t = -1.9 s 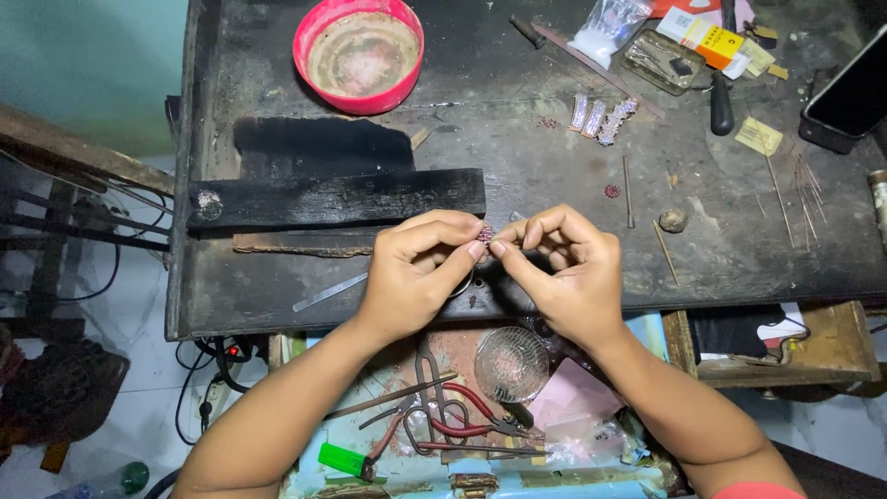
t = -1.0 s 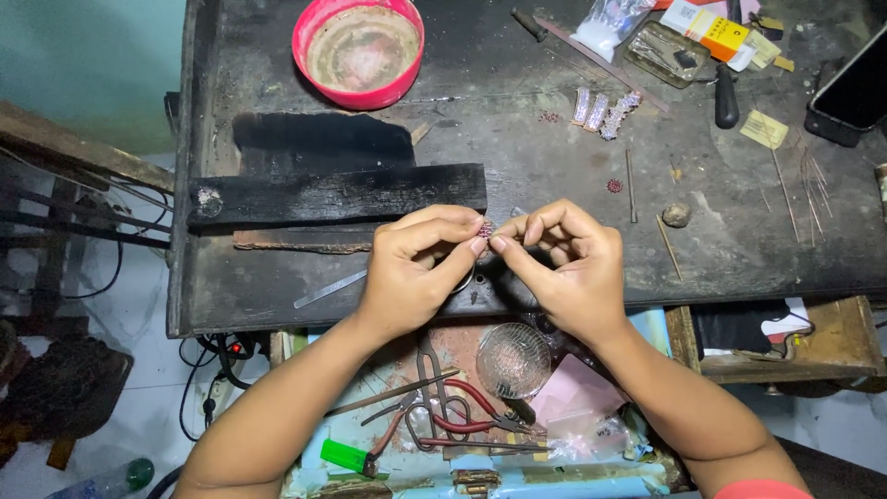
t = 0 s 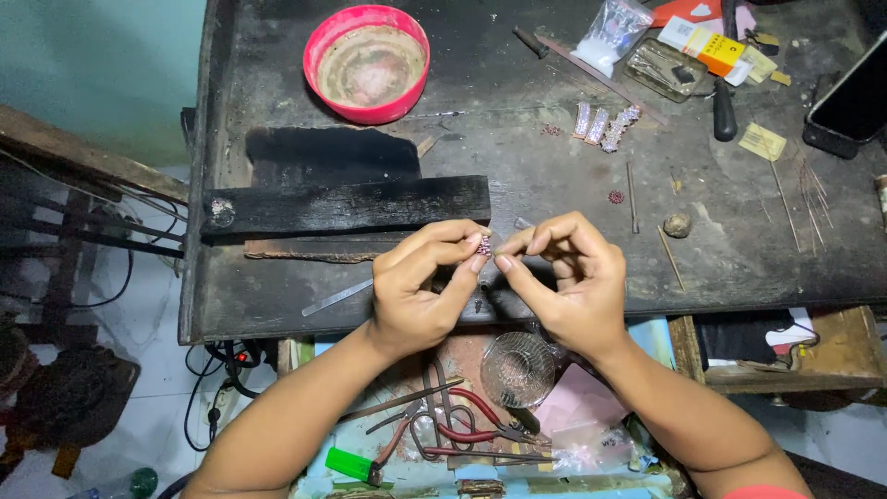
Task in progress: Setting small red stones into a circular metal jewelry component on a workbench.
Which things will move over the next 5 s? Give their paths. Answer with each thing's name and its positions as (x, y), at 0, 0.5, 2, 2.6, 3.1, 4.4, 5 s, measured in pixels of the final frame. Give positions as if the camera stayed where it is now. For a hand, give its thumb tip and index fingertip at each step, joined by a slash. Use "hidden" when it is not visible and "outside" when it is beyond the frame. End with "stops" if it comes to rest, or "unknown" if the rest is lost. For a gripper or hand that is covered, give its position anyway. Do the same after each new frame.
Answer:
small round reddish metal jewelry component: (484, 247) (468, 236) (471, 231) (482, 264) (494, 270) (497, 276) (498, 276)
left hand: (481, 252)/(481, 249) (470, 240)/(468, 238) (461, 236)/(461, 229) (481, 271)/(479, 263) (492, 276)/(489, 272) stops
right hand: (500, 257)/(533, 256) (586, 219)/(601, 218) (514, 319)/(507, 311) (509, 277)/(512, 280) (506, 283)/(514, 288) (508, 289)/(519, 292) (513, 285)/(524, 293)

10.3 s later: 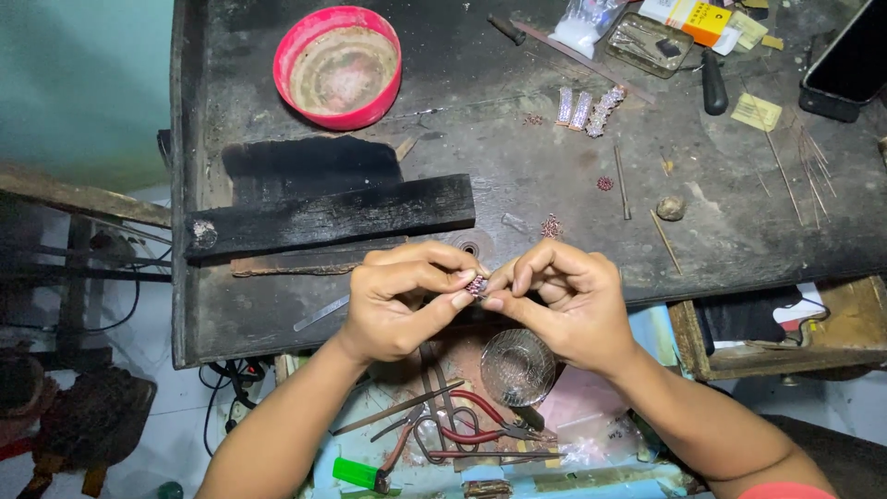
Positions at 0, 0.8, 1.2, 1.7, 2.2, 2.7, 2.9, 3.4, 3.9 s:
small round reddish metal jewelry component: (477, 286) (476, 287) (477, 287) (478, 286) (477, 285) (476, 282) (476, 282) (476, 279) (437, 236)
left hand: (471, 289)/(468, 295) (466, 294)/(464, 300) (466, 292)/(464, 298) (467, 290)/(464, 299) (467, 290)/(464, 299) (465, 288)/(463, 297) (465, 289)/(463, 297) (465, 287)/(463, 293) (435, 247)/(438, 245)
right hand: (487, 296)/(515, 296) (498, 292)/(517, 289) (501, 293)/(520, 290) (498, 290)/(517, 287) (497, 290)/(516, 287) (496, 288)/(515, 285) (496, 287)/(515, 286) (493, 285)/(512, 281) (510, 281)/(506, 277)

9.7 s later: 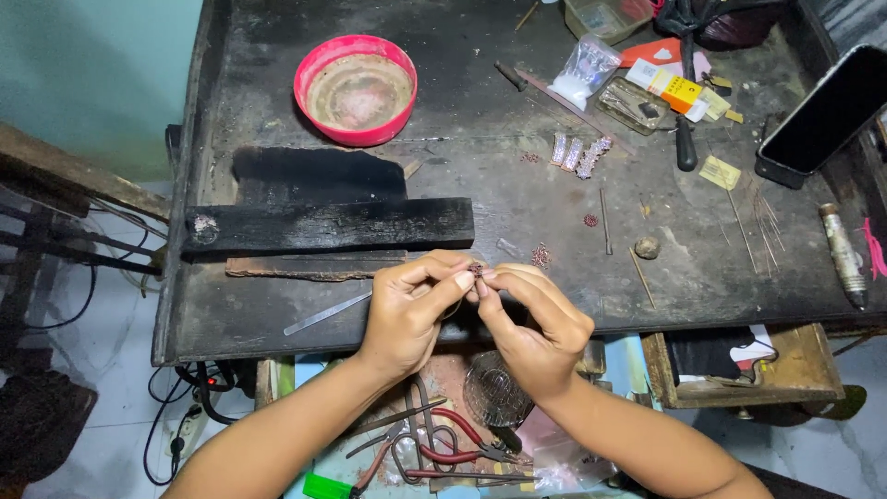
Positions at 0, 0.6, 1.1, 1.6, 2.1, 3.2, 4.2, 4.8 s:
small round reddish metal jewelry component: (475, 270) (475, 270) (488, 303) (489, 314) stops
left hand: (472, 276)/(469, 286) (469, 278)/(469, 279) (475, 304)/(476, 298) (463, 331)/(472, 327) (465, 342)/(476, 326) (460, 345)/(474, 329) (459, 341)/(476, 326) (467, 337)/(474, 325)
right hand: (481, 276)/(488, 283) (483, 277)/(486, 280) (483, 306)/(502, 299) (487, 325)/(504, 312) (486, 324)/(496, 313) (485, 318)/(492, 321) (490, 313)/(491, 311) (485, 316)/(489, 320)

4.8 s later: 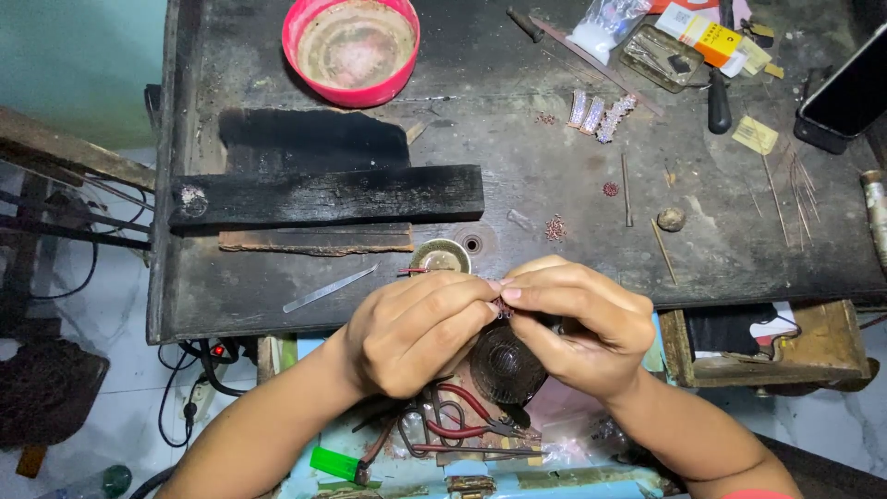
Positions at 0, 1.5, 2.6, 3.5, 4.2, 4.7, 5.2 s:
right hand: (501, 301)/(507, 306) (504, 306)/(506, 306) (504, 306)/(505, 306) (508, 302)/(509, 299) (511, 306)/(522, 290) (505, 306)/(527, 305) (507, 309)/(525, 313)

